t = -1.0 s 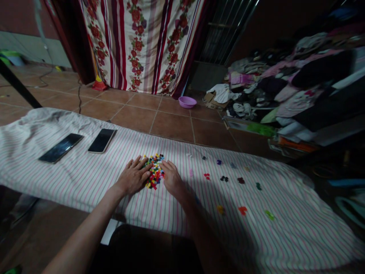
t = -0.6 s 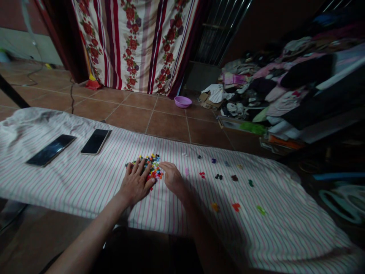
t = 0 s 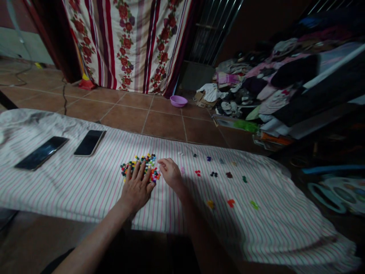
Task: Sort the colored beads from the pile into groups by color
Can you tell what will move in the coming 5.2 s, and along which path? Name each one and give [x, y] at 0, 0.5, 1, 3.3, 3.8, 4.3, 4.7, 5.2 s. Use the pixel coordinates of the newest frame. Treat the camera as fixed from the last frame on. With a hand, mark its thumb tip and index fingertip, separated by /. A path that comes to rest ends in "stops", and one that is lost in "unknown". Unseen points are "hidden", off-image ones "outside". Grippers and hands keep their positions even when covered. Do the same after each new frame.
left hand: [153, 183]/[151, 169] [153, 184]/[151, 170] [150, 180]/[151, 168] [157, 173]/[153, 165] [156, 174]/[153, 165] [153, 179]/[152, 168] [154, 182]/[151, 168] [154, 182]/[152, 169]
right hand: [161, 166]/[156, 163] [155, 158]/[150, 156] [153, 161]/[149, 159] [198, 159]/[194, 155] unknown

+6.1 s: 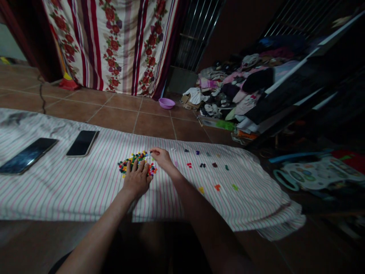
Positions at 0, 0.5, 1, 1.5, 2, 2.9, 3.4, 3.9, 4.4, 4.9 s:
black bead: [151, 152] [186, 159] [203, 167] [203, 166] hidden hidden hidden hidden hidden hidden
lime green bead: hidden hidden hidden hidden hidden hidden hidden hidden [152, 156] [168, 162]
left hand: [151, 175]/[148, 165] [151, 173]/[148, 165] [150, 174]/[148, 165] [149, 174]/[147, 165] [148, 181]/[146, 169] [145, 179]/[146, 167] [155, 178]/[157, 165] [160, 171]/[160, 160] [150, 172]/[150, 161] [155, 177]/[154, 167]
right hand: [152, 155]/[149, 152] [189, 162]/[186, 159] [206, 170]/[203, 168] [206, 169]/[204, 167] [175, 163]/[171, 162] [155, 160]/[152, 158] [157, 160]/[157, 158] [157, 160]/[157, 158] [153, 155]/[151, 154] [168, 164]/[167, 162]

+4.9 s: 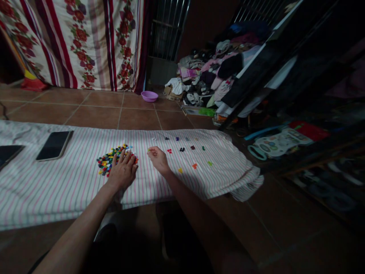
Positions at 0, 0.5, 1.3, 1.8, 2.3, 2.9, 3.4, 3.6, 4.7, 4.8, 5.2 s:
lime green bead: [149, 151] [200, 157] [211, 163] [211, 163] hidden hidden hidden hidden hidden hidden hidden
dark green bead: hidden hidden hidden hidden hidden hidden hidden hidden [119, 148] [119, 148] [127, 149]
left hand: [136, 165]/[135, 157] [137, 163]/[136, 156] [136, 161]/[134, 154] [133, 162]/[131, 153] [130, 164]/[128, 155] [122, 166]/[123, 157] [113, 169]/[116, 160] [113, 169]/[115, 161] [118, 163]/[118, 155] [119, 163]/[118, 155] [124, 161]/[125, 155]
right hand: [149, 152]/[148, 151] [201, 158]/[200, 157] [214, 165]/[209, 163] [214, 165]/[209, 162] [212, 161]/[207, 158] [148, 160]/[143, 159] [124, 151]/[120, 151] [123, 151]/[121, 151] [121, 151]/[119, 152] [121, 151]/[119, 152] [129, 152]/[125, 151]

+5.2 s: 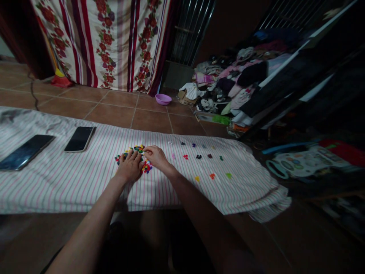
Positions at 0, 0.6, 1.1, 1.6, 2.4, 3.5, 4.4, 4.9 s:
dark green bead: [144, 150] [202, 154] [225, 159] [223, 160] hidden hidden hidden hidden
orange bead: hidden hidden hidden hidden hidden [152, 162] [159, 162] [174, 159]
left hand: [142, 162]/[142, 156] [146, 160]/[144, 156] [147, 159]/[144, 156] [145, 160]/[143, 156] [131, 162]/[135, 155] [131, 165]/[134, 158] [146, 168]/[147, 162] [147, 166]/[150, 161]
right hand: [146, 153]/[143, 152] [204, 158]/[200, 155] [229, 162]/[226, 159] [226, 162]/[221, 159] [210, 154]/[206, 150] [154, 165]/[151, 164] [162, 168]/[158, 165] [177, 163]/[173, 160]

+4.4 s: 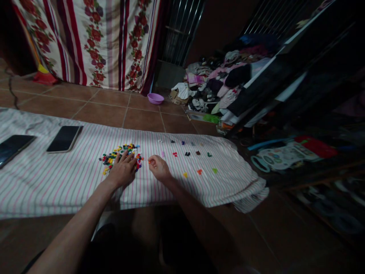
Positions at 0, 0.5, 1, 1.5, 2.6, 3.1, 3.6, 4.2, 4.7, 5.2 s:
orange bead: [149, 160] [163, 156] [169, 153] [190, 159] [203, 172] [202, 172] hidden hidden hidden hidden
left hand: [135, 166]/[137, 160] [137, 164]/[139, 159] [137, 163]/[139, 158] [137, 162]/[140, 157] [137, 162]/[140, 157] [133, 163]/[136, 158] [120, 174]/[124, 169] [124, 177]/[128, 174] stops
right hand: [151, 165]/[148, 162] [166, 160]/[162, 158] [171, 157]/[167, 155] [191, 162]/[189, 160] [206, 177]/[203, 174] [203, 176]/[200, 172] [200, 173]/[197, 168] [141, 169]/[138, 167] [135, 167]/[131, 165] [133, 167]/[130, 167]

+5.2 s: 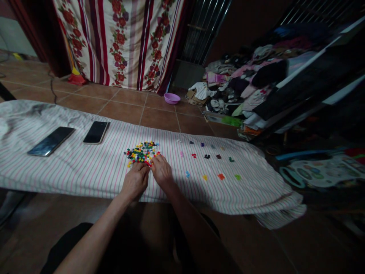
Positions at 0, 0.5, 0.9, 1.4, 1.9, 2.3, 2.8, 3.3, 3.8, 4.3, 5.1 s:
yellow bead: hidden [150, 161] [165, 160] [204, 172] [207, 178] [204, 178] [203, 177] hidden hidden hidden hidden
left hand: [148, 171]/[151, 171] [149, 169]/[150, 170] [152, 168]/[152, 169] [152, 166]/[152, 165] [152, 165]/[151, 163] [150, 163]/[149, 161] [149, 163]/[148, 160] [139, 162]/[139, 160] [139, 167]/[140, 166] [142, 169]/[142, 165] [142, 169]/[143, 166]
right hand: [153, 164]/[150, 163] [152, 162]/[149, 162] [167, 163]/[164, 162] [207, 175]/[202, 171] [211, 182]/[206, 174] [209, 183]/[202, 175] [204, 179]/[200, 177] [205, 177]/[201, 171] [174, 166]/[169, 165] [151, 166]/[146, 164] [153, 165]/[148, 163]

